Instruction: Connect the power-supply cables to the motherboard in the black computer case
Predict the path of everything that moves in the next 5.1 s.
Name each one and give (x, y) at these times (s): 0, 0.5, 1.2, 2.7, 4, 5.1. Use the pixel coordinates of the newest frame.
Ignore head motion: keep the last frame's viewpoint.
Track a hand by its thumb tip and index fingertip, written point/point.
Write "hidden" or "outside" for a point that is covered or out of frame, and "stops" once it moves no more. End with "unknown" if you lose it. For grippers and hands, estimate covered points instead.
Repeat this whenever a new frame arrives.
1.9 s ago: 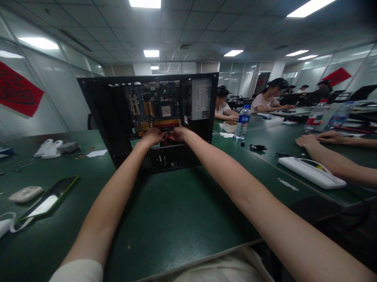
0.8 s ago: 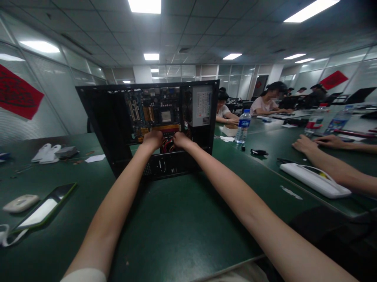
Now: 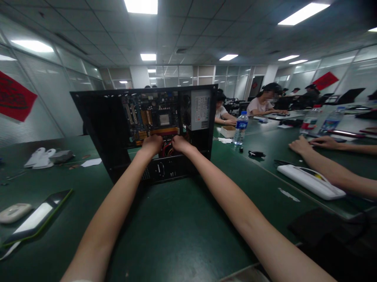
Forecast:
right hand: (173, 143)/(171, 147) (172, 143)/(172, 145) (173, 142)/(172, 143) (171, 145)/(172, 145) (172, 143)/(173, 144) (175, 161)/(188, 154)

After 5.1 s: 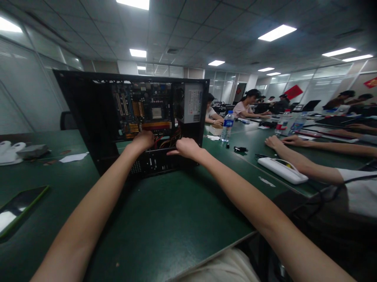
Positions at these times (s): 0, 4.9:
left hand: (155, 138)/(152, 141) (161, 144)/(164, 143)
right hand: (167, 155)/(179, 149) (155, 131)/(147, 134)

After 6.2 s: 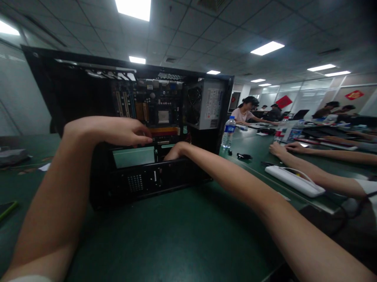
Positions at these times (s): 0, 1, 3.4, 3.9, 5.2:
left hand: (150, 142)/(149, 141) (172, 156)/(170, 154) (177, 141)/(169, 139) (180, 146)/(170, 146) (178, 143)/(185, 126)
right hand: (161, 176)/(163, 174) (179, 131)/(170, 139) (185, 151)/(174, 141) (184, 153)/(173, 143) (186, 147)/(166, 133)

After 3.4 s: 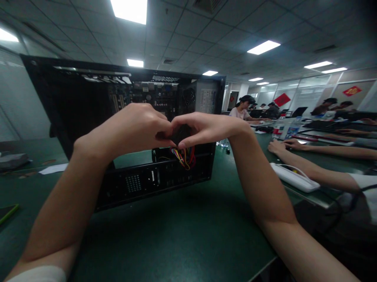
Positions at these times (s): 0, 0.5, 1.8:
left hand: (172, 140)/(164, 139) (174, 146)/(165, 146) (173, 143)/(180, 125)
right hand: (179, 150)/(168, 140) (179, 151)/(168, 142) (181, 146)/(161, 133)

